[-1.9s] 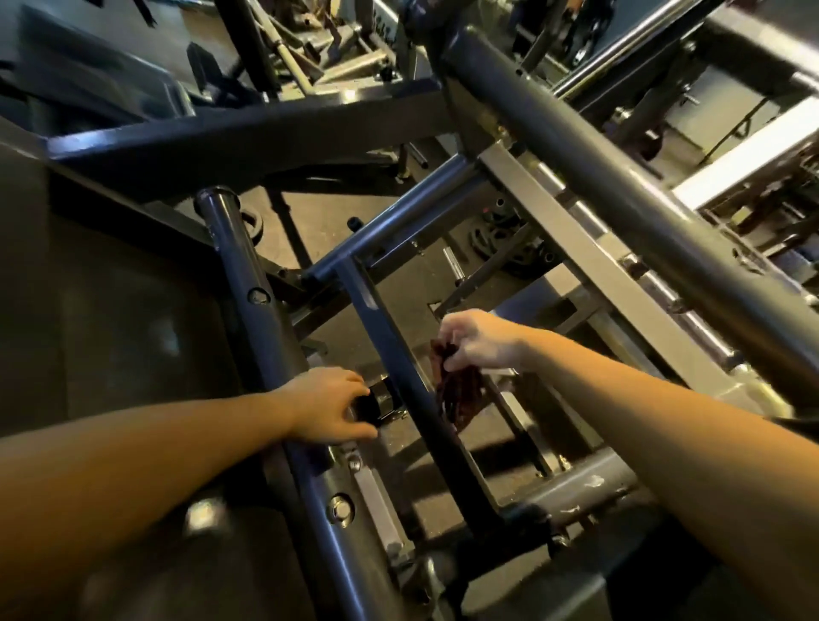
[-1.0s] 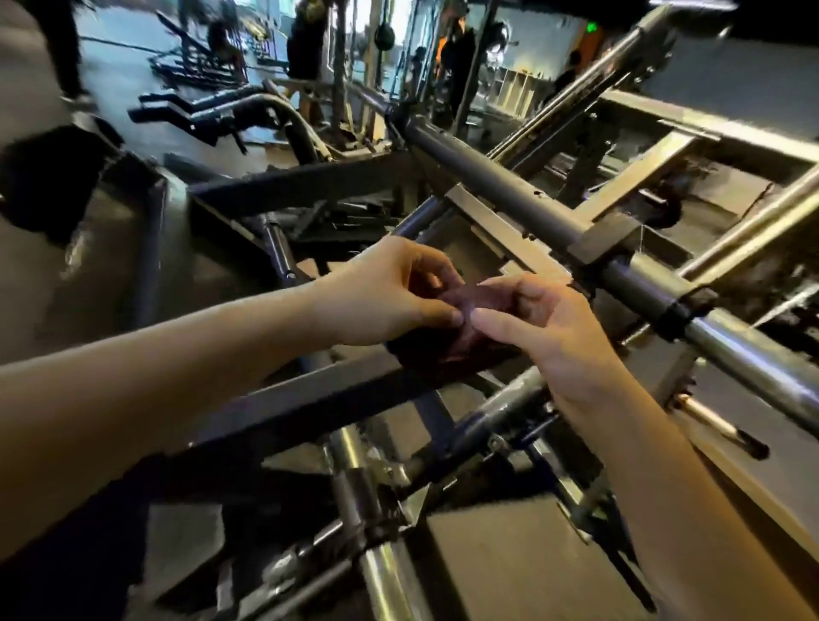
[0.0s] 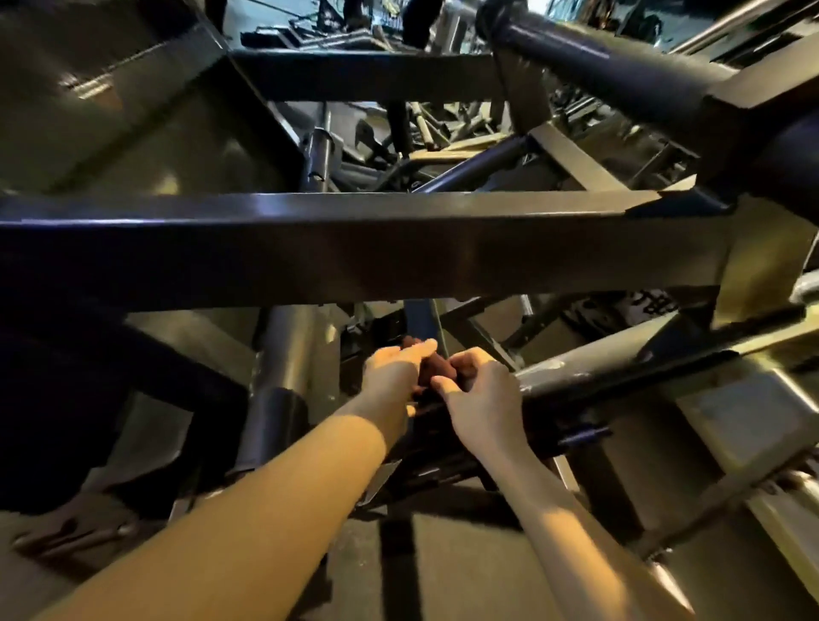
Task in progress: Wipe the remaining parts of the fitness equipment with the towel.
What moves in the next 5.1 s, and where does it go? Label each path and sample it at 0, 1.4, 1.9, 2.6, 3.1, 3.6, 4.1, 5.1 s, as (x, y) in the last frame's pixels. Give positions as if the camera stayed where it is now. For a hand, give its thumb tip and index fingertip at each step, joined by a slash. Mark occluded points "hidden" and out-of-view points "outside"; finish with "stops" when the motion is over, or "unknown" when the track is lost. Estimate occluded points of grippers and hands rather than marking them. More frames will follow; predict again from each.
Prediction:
small dark red towel: (431, 369) hidden (447, 341) (452, 365) (572, 366) (550, 361) (576, 361) (609, 354)
left hand: (436, 345)/(430, 358) (413, 312)/(416, 302) (445, 344)/(448, 346) (450, 373)/(457, 360) (583, 400)/(582, 373) (552, 385)/(544, 366) (576, 397)/(561, 366) (635, 381)/(611, 356)
right hand: (434, 376)/(441, 361) (487, 433)/(502, 396) (488, 432)/(498, 392) (501, 451)/(502, 404) (625, 397)/(641, 350) (638, 400)/(648, 350) (665, 398)/(669, 344) (695, 387)/(676, 345)

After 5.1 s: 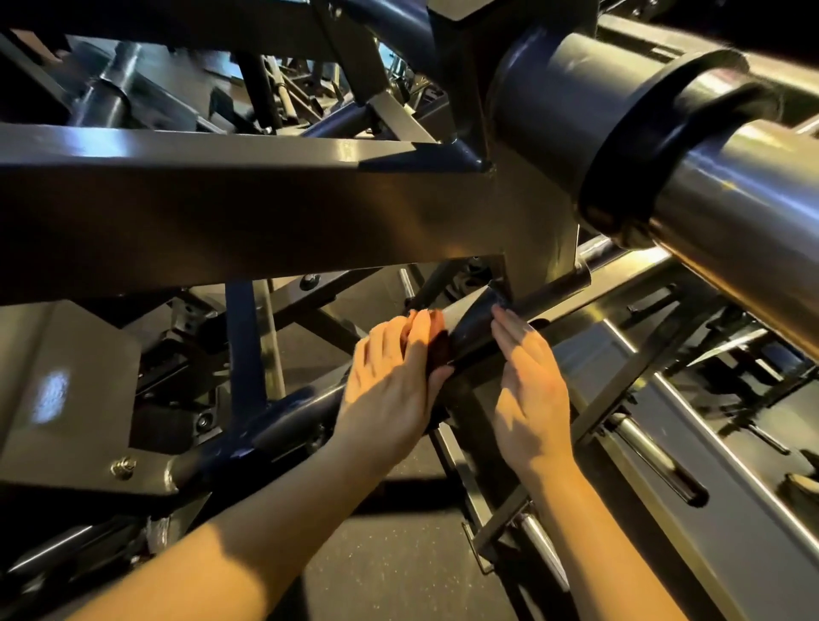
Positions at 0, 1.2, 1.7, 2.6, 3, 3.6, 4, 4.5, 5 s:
small dark red towel: (429, 335) (344, 379) (219, 439) (205, 438) (200, 459) (296, 534) (386, 456) (337, 415) (313, 403)
left hand: (451, 362)/(435, 337) (347, 406)/(317, 360) (224, 443)/(213, 433) (202, 451)/(210, 430) (217, 487)/(198, 479) (283, 522)/(267, 492) (333, 446)/(316, 415) (330, 444)/(321, 418) (322, 445)/(311, 418)
right hand: (502, 361)/(490, 318) (442, 377)/(439, 329) (360, 406)/(357, 373) (347, 413)/(349, 378) (348, 414)/(345, 376) (347, 507)/(348, 480) (412, 455)/(406, 442) (342, 420)/(343, 394) (317, 408)/(320, 377)

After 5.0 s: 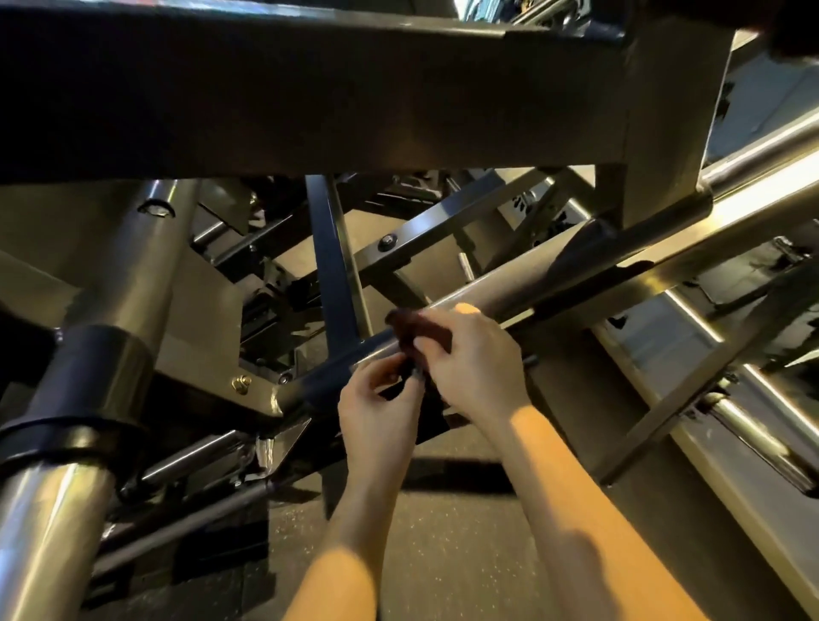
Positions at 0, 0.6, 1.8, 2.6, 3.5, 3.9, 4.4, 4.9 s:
small dark red towel: (413, 329) (487, 390) (487, 388) (418, 436) (422, 466) (355, 454) (343, 466) (322, 463)
left hand: (421, 371)/(409, 347) (429, 362)/(420, 354) (432, 363)/(419, 361) (355, 445)/(358, 413) (353, 450)/(360, 413) (322, 440)/(307, 394) (315, 439)/(306, 389) (312, 445)/(307, 392)
right hand: (418, 332)/(418, 306) (489, 389)/(491, 364) (488, 394)/(494, 376) (414, 443)/(424, 423) (432, 462)/(440, 445) (355, 448)/(366, 435) (351, 459)/(351, 437) (339, 460)/(334, 444)

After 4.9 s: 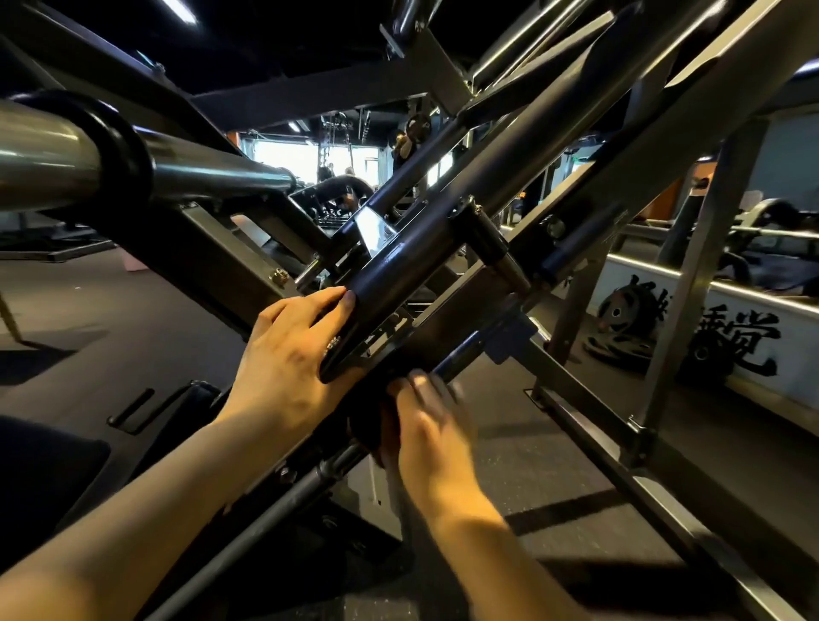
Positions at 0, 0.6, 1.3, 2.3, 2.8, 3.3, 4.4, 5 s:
small dark red towel: (380, 420) (421, 368) (353, 459) (318, 481) (349, 516) (376, 559) (331, 544) (349, 559)
left hand: (360, 371)/(346, 287) (307, 417)/(292, 360) (293, 411)/(295, 358) (269, 519)/(262, 448) (273, 545)/(256, 473) (275, 534)/(257, 476) (265, 541)/(257, 475) (262, 539)/(255, 478)
right hand: (402, 416)/(391, 391) (432, 345)/(445, 335) (361, 437)/(365, 420) (327, 458)/(346, 456) (364, 498)/(379, 501) (380, 542)/(399, 547) (337, 538)/(348, 524) (355, 547)/(370, 526)

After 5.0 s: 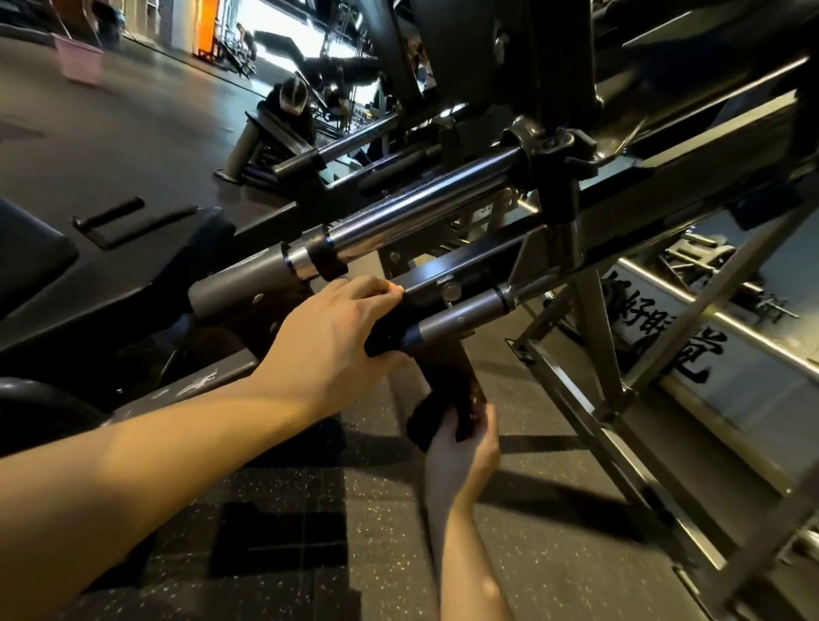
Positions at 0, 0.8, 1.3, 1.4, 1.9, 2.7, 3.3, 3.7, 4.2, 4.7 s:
small dark red towel: (443, 412) (339, 381) (355, 370) (444, 325) (367, 358) (100, 476) (66, 502) (143, 488) outside (27, 497)
left hand: (401, 355)/(401, 287) (301, 394)/(302, 347) (303, 409)/(303, 371) (281, 424)/(280, 384) (204, 442)/(210, 405) (103, 502)/(93, 470) (34, 525)/(29, 495) (32, 517)/(20, 499) outside (13, 484)/(42, 515)
right hand: (452, 402)/(473, 385) (351, 384)/(349, 358) (387, 367)/(380, 342) (463, 327)/(464, 306) (386, 354)/(384, 343) (130, 466)/(127, 462) (95, 490)/(92, 484) (183, 460)/(169, 440) (18, 563)/(10, 547) (48, 499)/(43, 481)

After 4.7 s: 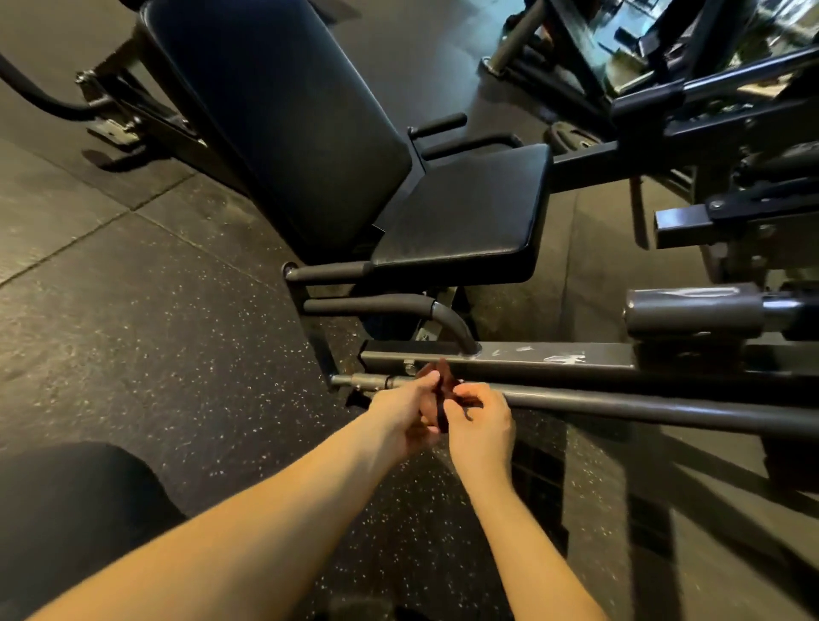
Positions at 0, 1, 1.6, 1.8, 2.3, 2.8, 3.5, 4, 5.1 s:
small dark red towel: (439, 391) (440, 392) (492, 427) (391, 420) (381, 373) (375, 377) (500, 349) (591, 347) (550, 351)
left hand: (436, 381)/(436, 401) (443, 379)/(443, 396) (491, 399)/(488, 414) (388, 403)/(387, 411) (381, 381)/(381, 366) (375, 388)/(376, 373) (493, 373)/(505, 334) (590, 378)/(602, 345) (547, 374)/(559, 336)
right hand: (452, 399)/(453, 386) (527, 382)/(527, 397) (526, 384)/(520, 408) (526, 385)/(520, 409) (528, 386)/(515, 412) (528, 386)/(517, 415) (554, 393)/(539, 409) (609, 391)/(586, 412) (649, 399)/(604, 422)

